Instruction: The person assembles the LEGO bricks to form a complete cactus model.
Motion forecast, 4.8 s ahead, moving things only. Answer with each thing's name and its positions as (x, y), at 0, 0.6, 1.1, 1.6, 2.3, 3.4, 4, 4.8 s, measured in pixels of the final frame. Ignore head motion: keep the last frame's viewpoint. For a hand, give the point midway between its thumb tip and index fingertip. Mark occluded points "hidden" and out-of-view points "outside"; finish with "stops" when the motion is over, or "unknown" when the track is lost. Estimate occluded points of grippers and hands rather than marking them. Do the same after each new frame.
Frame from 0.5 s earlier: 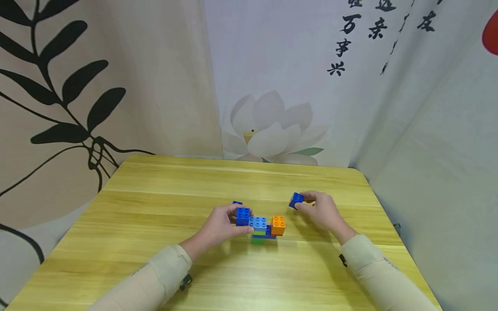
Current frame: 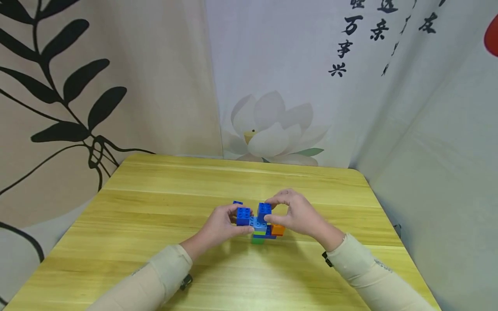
small dark blue LEGO brick: (237, 204) (237, 204) (237, 204) (237, 204) (236, 208) (263, 205) (263, 208) (263, 209)
left hand: (248, 219) (248, 219) (248, 219) (247, 221) (232, 208) (261, 205) (262, 213) (260, 215)
right hand: (261, 211) (259, 218) (258, 219) (258, 220) (260, 224) stops

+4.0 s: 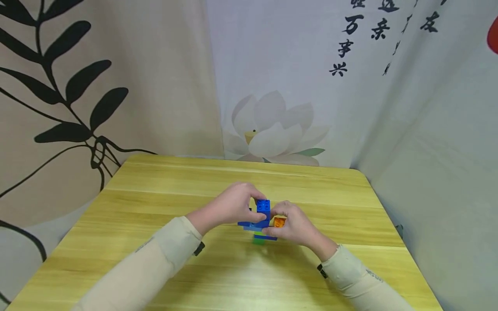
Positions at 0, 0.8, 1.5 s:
left hand: (262, 213) (260, 216) (237, 218)
right hand: (260, 227) (259, 227) (270, 222)

